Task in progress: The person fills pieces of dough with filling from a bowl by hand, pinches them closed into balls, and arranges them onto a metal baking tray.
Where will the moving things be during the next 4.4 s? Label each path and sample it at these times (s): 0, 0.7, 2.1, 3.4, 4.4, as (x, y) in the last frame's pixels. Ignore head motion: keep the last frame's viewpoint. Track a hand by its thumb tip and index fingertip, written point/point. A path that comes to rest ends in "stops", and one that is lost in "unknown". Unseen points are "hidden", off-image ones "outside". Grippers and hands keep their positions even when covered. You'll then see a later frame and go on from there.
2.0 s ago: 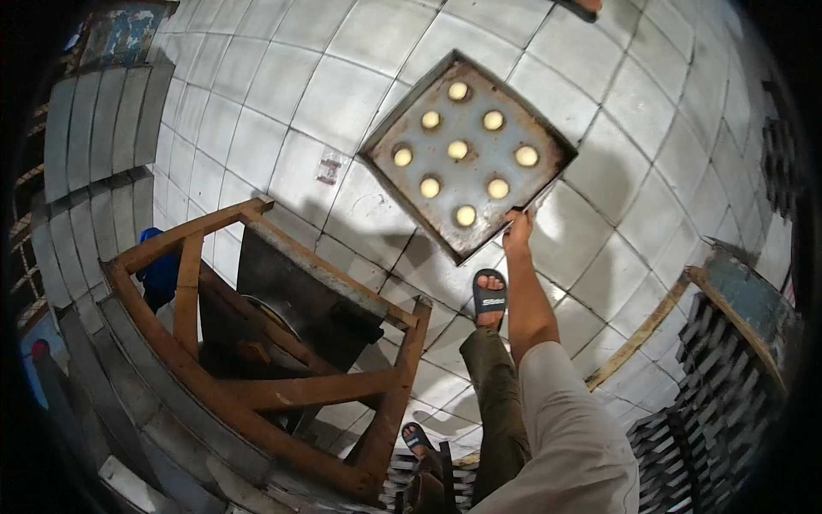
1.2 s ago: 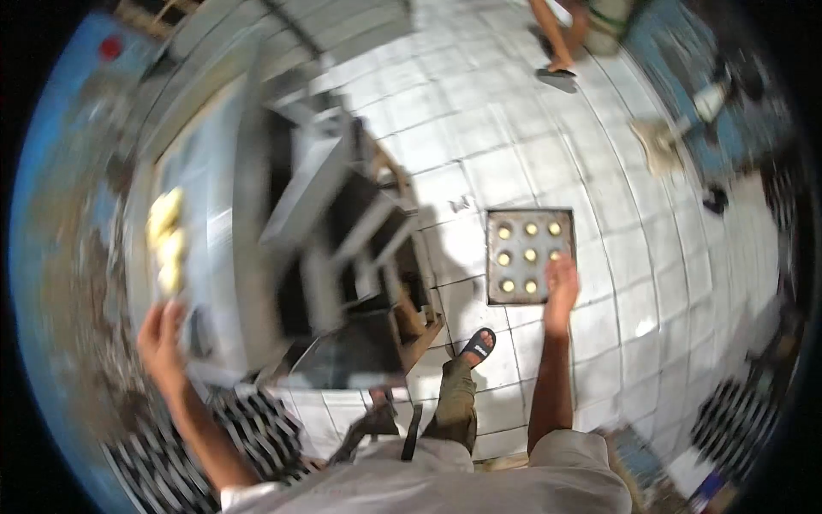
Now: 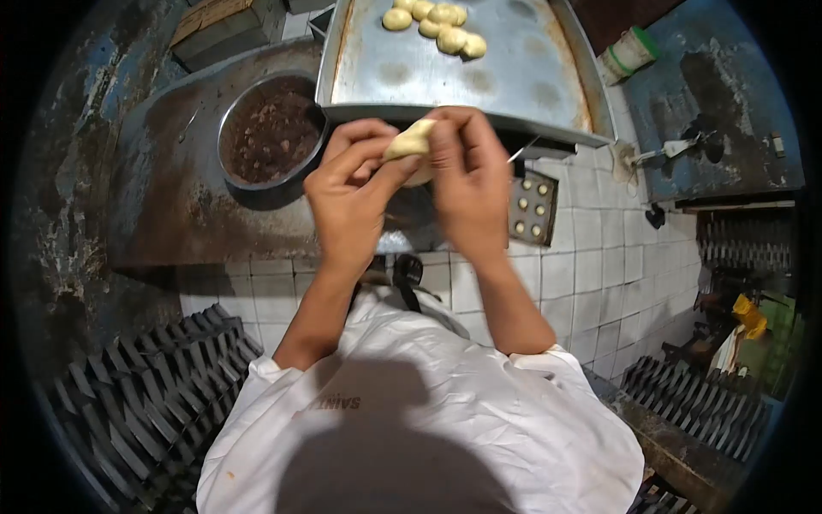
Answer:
pale yellow dough piece: (411, 140) (235, 231) (284, 190) (268, 216) (230, 219)
metal fork: hidden (344, 202) (339, 206) (339, 219) (315, 196)
left hand: (406, 162)/(402, 144) (220, 222)/(233, 219) (251, 183)/(279, 171) (244, 205)/(262, 198) (210, 215)/(223, 204)
right hand: (429, 129)/(424, 130) (367, 218)/(365, 205) (350, 223)/(354, 222) (344, 190)/(346, 185) (321, 201)/(318, 192)

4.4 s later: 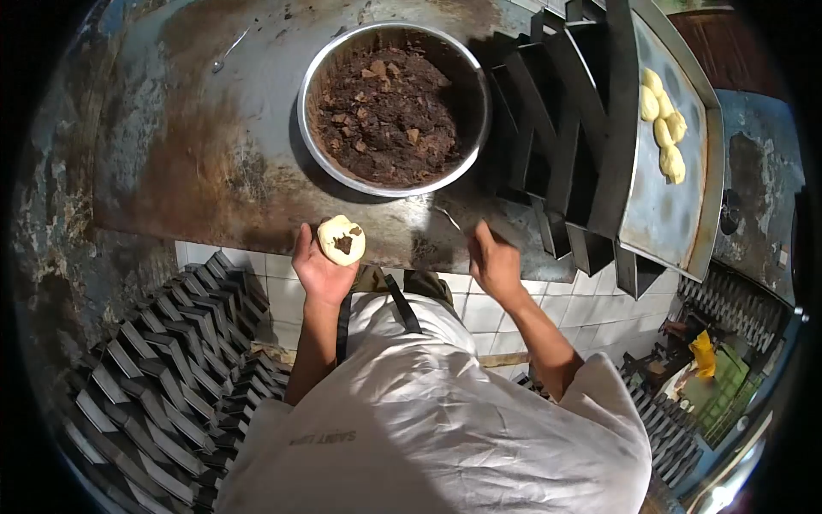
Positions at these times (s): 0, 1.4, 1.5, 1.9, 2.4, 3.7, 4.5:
pale yellow dough piece: (340, 240) (457, 235) (467, 244) (489, 263) (466, 277) (402, 283) (491, 280)
metal fork: (455, 224) (474, 235) hidden hidden hidden hidden hidden
left hand: (300, 225)/(327, 215) (433, 232)/(470, 225) (442, 242)/(488, 236) (498, 290)/(501, 263) (473, 317)/(466, 298) (378, 366)/(411, 338) (545, 323)/(533, 331)
right hand: (471, 241)/(469, 229) (482, 249)/(486, 245) (486, 241)/(491, 238) (517, 309)/(522, 269) (510, 359)/(515, 337) (413, 391)/(416, 392) (514, 366)/(537, 359)

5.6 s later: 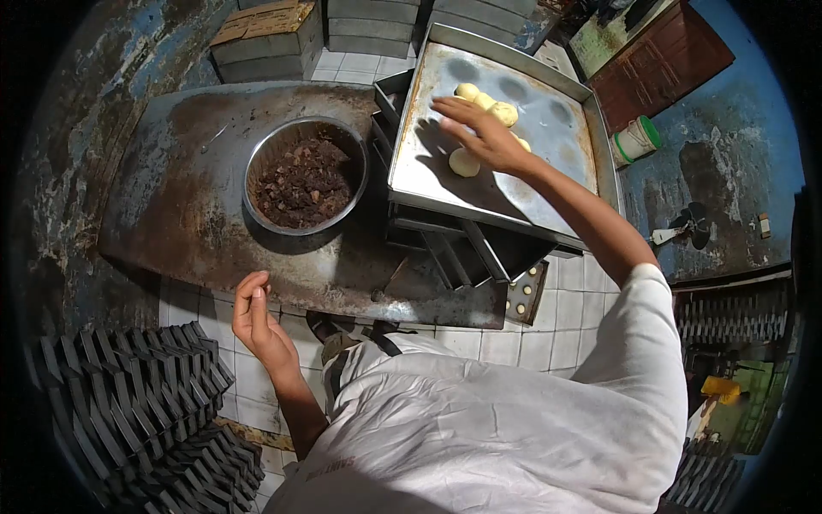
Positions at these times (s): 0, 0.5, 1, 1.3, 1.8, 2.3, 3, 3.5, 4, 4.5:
pale yellow dough piece: hidden (498, 121) (546, 177) (562, 206) (369, 272) (308, 280) (240, 260) (239, 250) (231, 249) (238, 241)
metal fork: (389, 279) (389, 279) (389, 279) (389, 279) (389, 279) (389, 279) (389, 266) (346, 270) (274, 199) (272, 207)
left hand: (257, 289)/(265, 277) (247, 280)/(256, 271) (336, 237)/(347, 234) (466, 234)/(469, 216) (363, 270)/(366, 261) (282, 263)/(308, 259) (222, 242)/(235, 243) (224, 232)/(234, 231) (214, 233)/(224, 231) (219, 226)/(229, 224)
right hand: (444, 135)/(441, 118) (480, 128)/(476, 113) (560, 181)/(563, 182) (586, 227)/(572, 210) (388, 263)/(380, 259) (382, 293)/(381, 281) (393, 280)/(405, 274) (355, 283)/(360, 280) (291, 212)/(291, 205) (289, 216)/(296, 217)

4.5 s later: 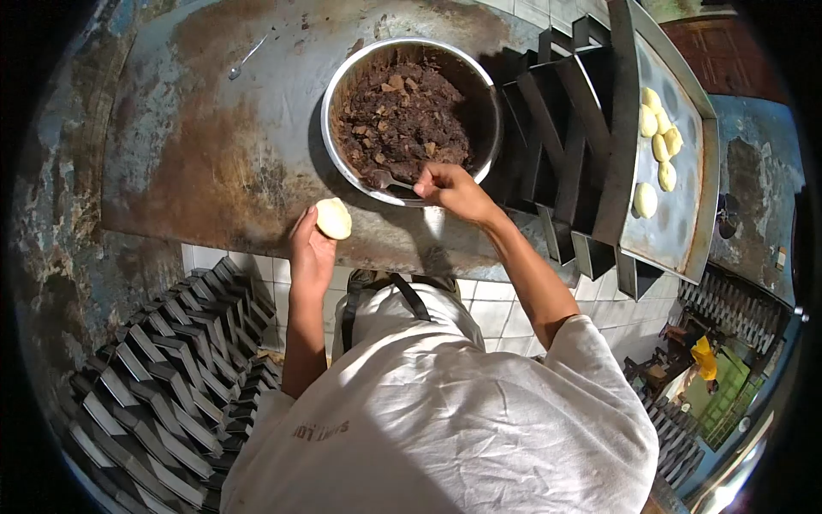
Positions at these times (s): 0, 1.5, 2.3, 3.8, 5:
pale yellow dough piece: (333, 218) (511, 262) (438, 289) (560, 283) (669, 225)
metal fork: (401, 185) hidden hidden hidden (559, 282)
left hand: (310, 210)/(322, 201) (542, 322)/(551, 290) (437, 332)/(456, 320) (625, 320)/(616, 328) (511, 355)/(524, 337)
right hand: (419, 191)/(426, 193) (557, 319)/(566, 293) (456, 391)/(470, 372) (600, 352)/(619, 343) (666, 203)/(677, 164)

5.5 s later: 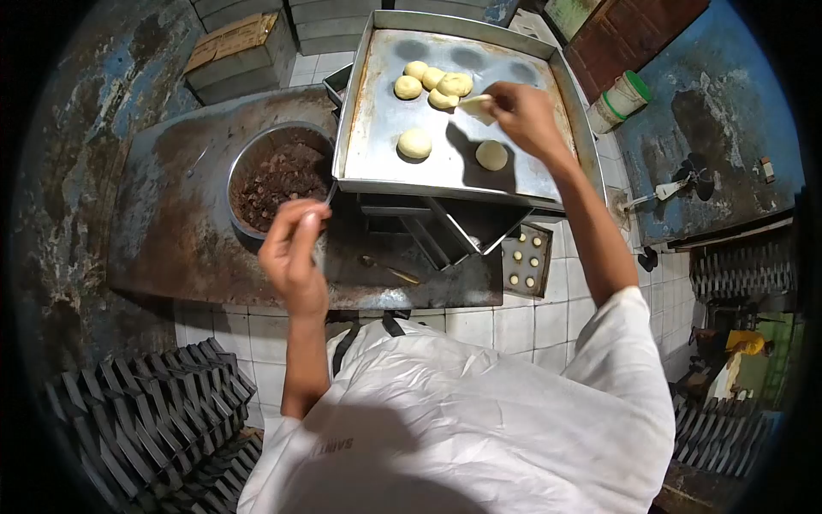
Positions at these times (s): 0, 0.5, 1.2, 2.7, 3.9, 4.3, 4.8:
pale yellow dough piece: (479, 108) (353, 254) (231, 261) (326, 247) (281, 242) (253, 233) (251, 236)
metal fork: (388, 269) (372, 266) (356, 263) (382, 271) hidden hidden hidden
left hand: (310, 216)/(321, 208) (342, 257)/(345, 244) (217, 260)/(225, 250) (290, 234)/(316, 223) (256, 243)/(261, 221) (212, 225)/(227, 215) (216, 230)/(232, 221)
right hand: (487, 109)/(485, 101) (351, 242)/(365, 240) (363, 279)/(362, 265) (383, 271)/(393, 270) (272, 242)/(278, 229) (241, 231)/(229, 216) (228, 257)/(215, 234)

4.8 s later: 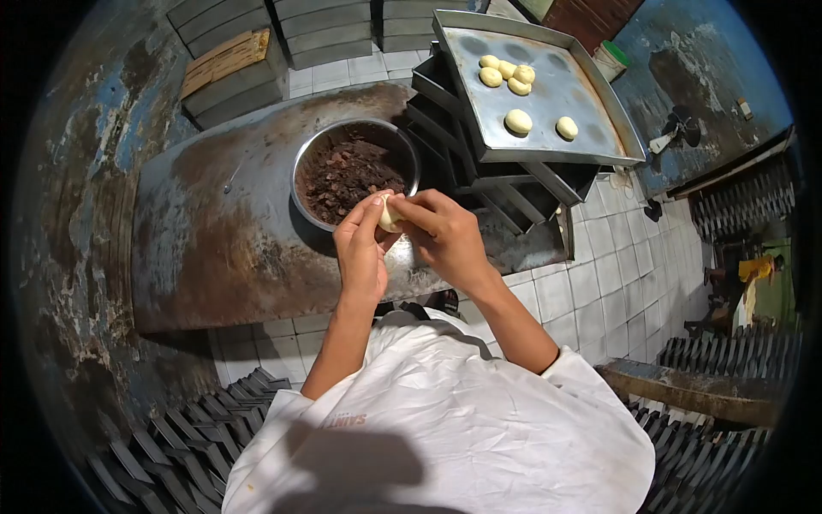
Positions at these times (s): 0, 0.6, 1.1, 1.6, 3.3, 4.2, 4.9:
pale yellow dough piece: (390, 215) (445, 207) (541, 162) (602, 136) stops
pale yellow dough piece: (524, 75) (524, 75) (524, 75) (524, 75) (630, 93) (404, 253) (307, 252)
metal fork: hidden hidden hidden (513, 248) (513, 248) hidden (348, 206)
left hand: (379, 203)/(390, 193) (449, 170)/(458, 181) (619, 159)/(614, 165) (502, 149)/(507, 144) (596, 117)/(590, 107) (378, 254)/(397, 241) (285, 247)/(296, 243)
right hand: (405, 227)/(395, 201) (474, 196)/(474, 185) (594, 187)/(575, 181) (609, 112)/(601, 112) (642, 77)/(636, 71) (459, 257)/(472, 257) (357, 206)/(361, 206)

